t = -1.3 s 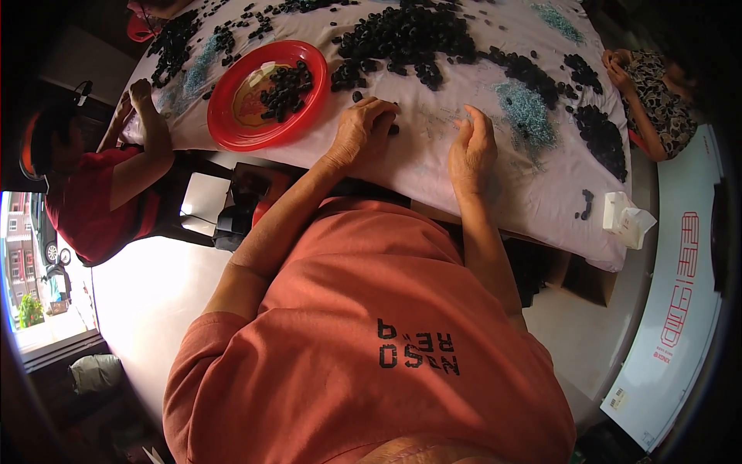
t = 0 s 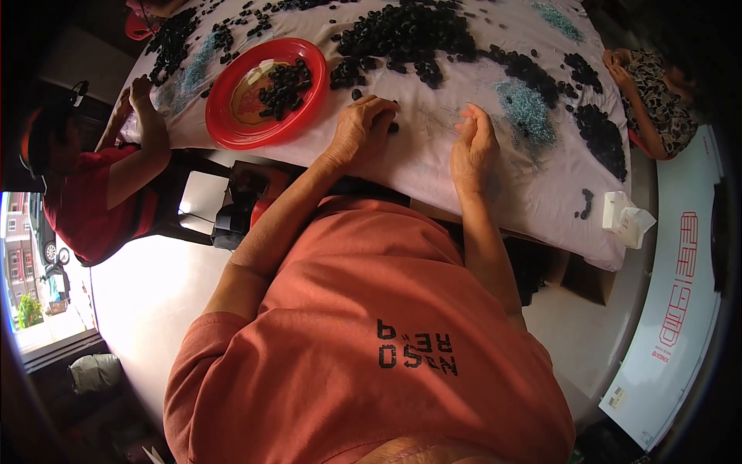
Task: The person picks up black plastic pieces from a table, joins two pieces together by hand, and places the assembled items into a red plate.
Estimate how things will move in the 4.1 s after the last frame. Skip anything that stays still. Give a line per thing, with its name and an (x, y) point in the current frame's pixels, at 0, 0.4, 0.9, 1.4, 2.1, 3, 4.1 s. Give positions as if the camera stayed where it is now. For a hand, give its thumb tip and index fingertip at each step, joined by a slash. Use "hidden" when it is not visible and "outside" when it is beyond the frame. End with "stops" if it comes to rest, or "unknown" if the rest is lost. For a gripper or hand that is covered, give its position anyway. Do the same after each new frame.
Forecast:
left hand: (389, 116)/(394, 112) (390, 115)/(395, 110) (433, 130)/(451, 108) (428, 131)/(445, 110) (435, 117)/(444, 103) (396, 109)/(407, 94) (381, 107)/(389, 95)
right hand: (469, 121)/(468, 106) (469, 118)/(468, 105) (465, 120)/(464, 108) (457, 125)/(459, 109) (455, 127)/(457, 111) (462, 123)/(459, 111) (466, 115)/(461, 102)

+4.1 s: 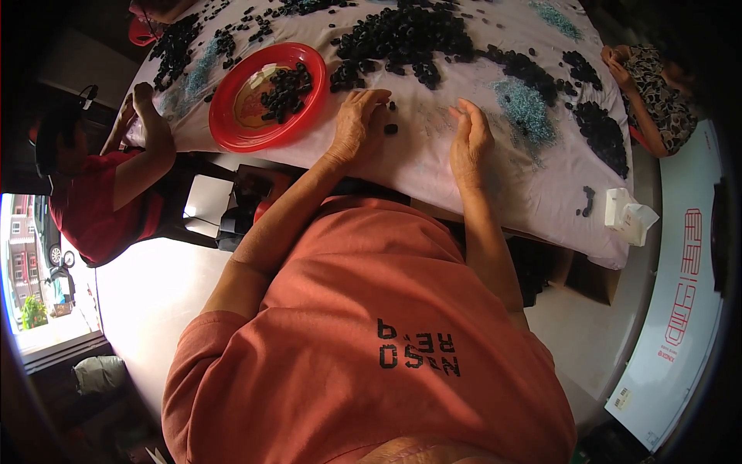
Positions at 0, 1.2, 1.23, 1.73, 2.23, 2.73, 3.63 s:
small black oval plastic piece: (391, 129) (391, 129) (391, 129) (390, 128) (393, 123) (409, 128) (478, 111)
left hand: (381, 110)/(388, 98) (378, 113)/(385, 99) (378, 113)/(385, 99) (390, 137)/(391, 126) (386, 132)/(392, 121) (392, 141)/(393, 134) (380, 109)/(383, 101)
right hand: (464, 116)/(459, 103) (466, 118)/(465, 101) (465, 118)/(464, 101) (448, 123)/(444, 107) (416, 131)/(419, 122) (412, 129)/(417, 129) (481, 115)/(479, 111)

